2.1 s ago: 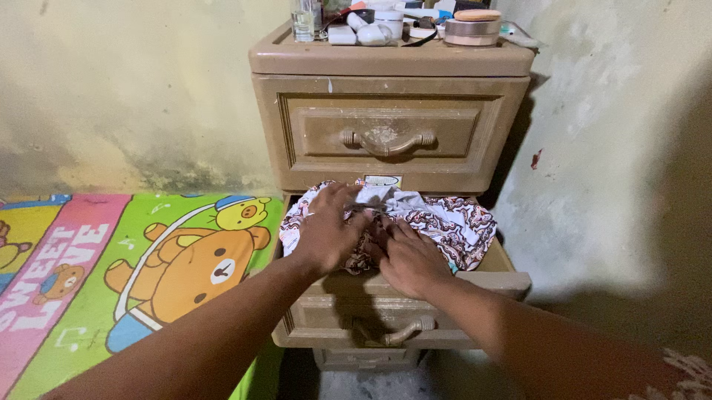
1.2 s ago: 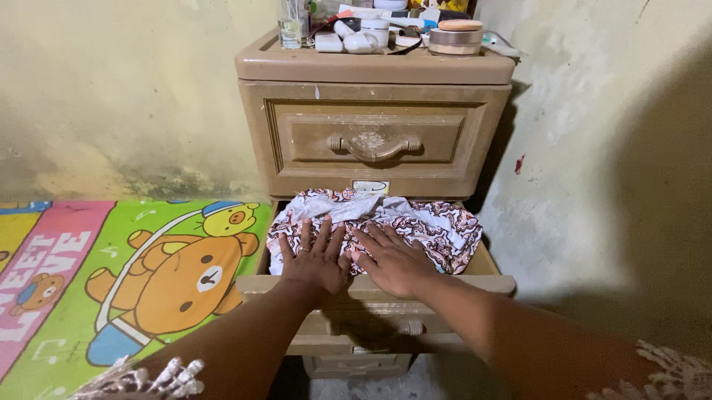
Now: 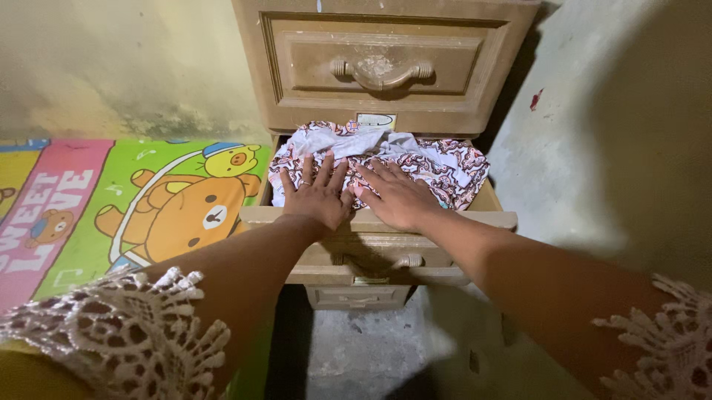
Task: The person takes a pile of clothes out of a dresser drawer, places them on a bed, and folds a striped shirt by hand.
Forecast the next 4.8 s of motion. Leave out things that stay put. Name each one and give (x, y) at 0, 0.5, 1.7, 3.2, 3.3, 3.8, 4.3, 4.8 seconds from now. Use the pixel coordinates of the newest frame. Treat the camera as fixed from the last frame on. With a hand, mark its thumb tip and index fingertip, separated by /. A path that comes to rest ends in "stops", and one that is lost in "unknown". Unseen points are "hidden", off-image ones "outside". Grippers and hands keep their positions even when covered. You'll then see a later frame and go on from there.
bundle of mixed patterned clothes: (380, 164) (380, 164) (380, 164) (359, 123) (353, 106) (305, 75) (223, 51) (255, 54)
left hand: (348, 191)/(343, 160) (348, 191)/(343, 160) (334, 231)/(350, 212) (323, 68)/(352, 65) (301, 42)/(309, 39) (284, 102)/(295, 99) outside (208, 31)/(262, 42)
right hand: (358, 193)/(361, 164) (357, 193)/(360, 164) (391, 253)/(372, 223) (375, 169)/(379, 160) (376, 113)/(376, 94) (349, 64)/(331, 74) (350, 109)/(353, 111) outside

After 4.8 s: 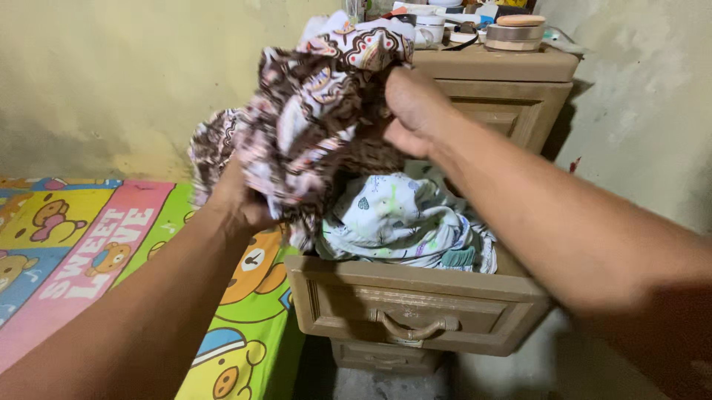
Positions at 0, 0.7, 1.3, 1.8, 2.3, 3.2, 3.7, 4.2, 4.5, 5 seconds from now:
bundle of mixed patterned clothes: (311, 128) (287, 225) (230, 270) (296, 236) (318, 262) (172, 238) (161, 238) (231, 283) (232, 280) (237, 274)
left hand: (276, 110)/(318, 118) (287, 167)/(310, 183) (224, 250)/(201, 271) (297, 229)/(291, 247) (334, 242)/(331, 238) (93, 214)/(98, 216) (118, 211)/(164, 210) (215, 256)/(211, 276) (214, 250)/(214, 261) (226, 235)/(224, 247)
right hand: (356, 67)/(335, 71) (345, 256)/(328, 223) (397, 211)/(409, 216) (366, 82)/(335, 89) (339, 154)/(313, 162) (354, 250)/(352, 215) (231, 201)/(217, 207) (290, 271)/(280, 271) (391, 237)/(413, 216) (403, 216)/(440, 222)

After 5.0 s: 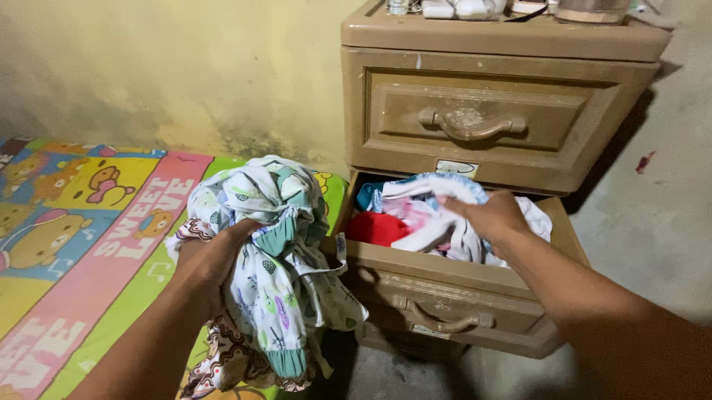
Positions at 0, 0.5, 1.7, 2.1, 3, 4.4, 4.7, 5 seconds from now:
bundle of mixed patterned clothes: (267, 261) (313, 242) (329, 246) (312, 236) outside outside stops
left hand: (258, 222)/(255, 233) (298, 207)/(272, 237) (310, 204)/(309, 200) (265, 197)/(275, 197) outside outside outside outside
right hand: (440, 209)/(480, 217) (378, 128)/(362, 137) (422, 208)/(429, 215) (400, 192)/(400, 203) (64, 217)/(102, 222) outside/(49, 397) outside/(52, 390) (62, 391)/(68, 365)

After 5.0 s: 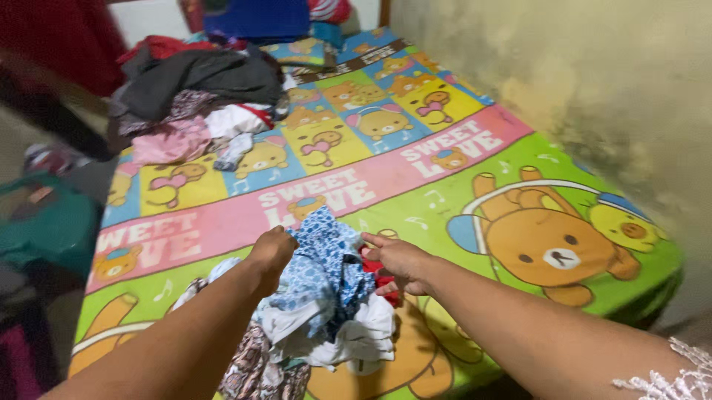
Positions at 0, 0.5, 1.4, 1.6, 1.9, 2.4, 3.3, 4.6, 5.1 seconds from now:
left hand: (297, 243)/(293, 240) (505, 209)/(496, 180) outside outside outside outside (416, 271)/(370, 209) (246, 304)/(207, 307) (248, 289)/(255, 311)
right hand: (364, 254)/(363, 235) (546, 220)/(555, 187) outside outside outside outside (493, 275)/(538, 215) (354, 260)/(393, 233) (362, 253)/(398, 247)

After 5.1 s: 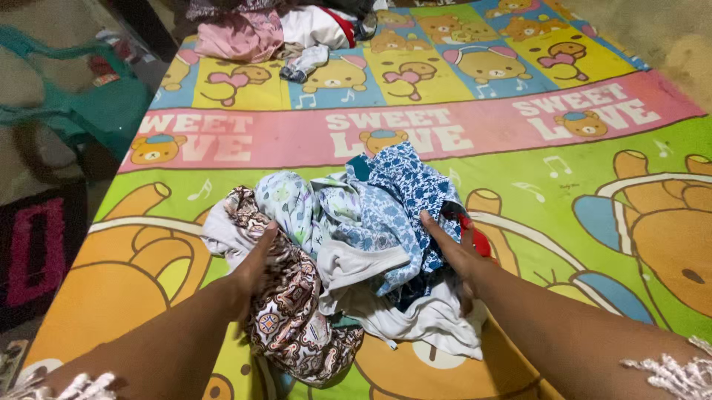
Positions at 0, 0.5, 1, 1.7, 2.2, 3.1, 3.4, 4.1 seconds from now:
bundle of mixed patterned clothes: (347, 256) (343, 253) (186, 202) hidden hidden outside outside outside
left hand: (273, 221)/(280, 252) (346, 261)/(337, 269) (274, 213)/(293, 227) (29, 226)/(80, 240) outside/(20, 242) outside/(1, 214) (21, 165)/(49, 180) (75, 8)/(107, 33)
right hand: (423, 216)/(468, 224) (386, 248)/(375, 265) (344, 185)/(348, 179) (110, 210)/(185, 189) outside/(96, 202) outside/(58, 219) outside/(94, 166) outside/(157, 7)

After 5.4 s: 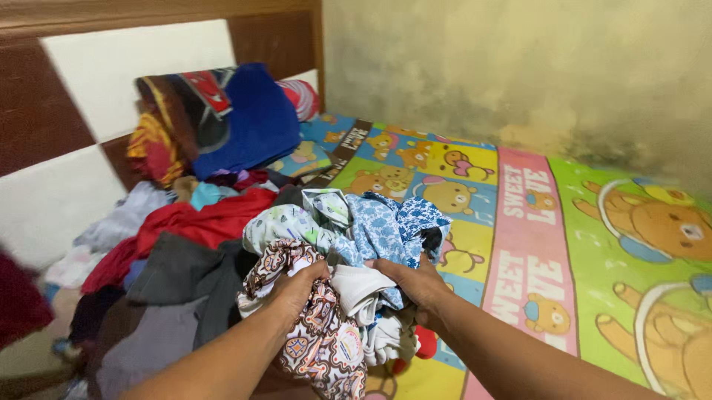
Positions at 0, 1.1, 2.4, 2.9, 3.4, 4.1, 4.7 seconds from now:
bundle of mixed patterned clothes: (345, 272) (291, 230) (204, 223) (205, 234) stops
left hand: (326, 272)/(325, 280) (279, 226)/(268, 218) (237, 250)/(225, 245) (256, 237)/(247, 236) (282, 313)/(284, 282) (340, 348)/(344, 312) (332, 357)/(342, 328)
right hand: (371, 263)/(420, 257) (316, 241)/(344, 237) (274, 241)/(279, 245) (284, 273)/(288, 282) (308, 309)/(314, 319) (377, 342)/(375, 338) (365, 343)/(367, 335)

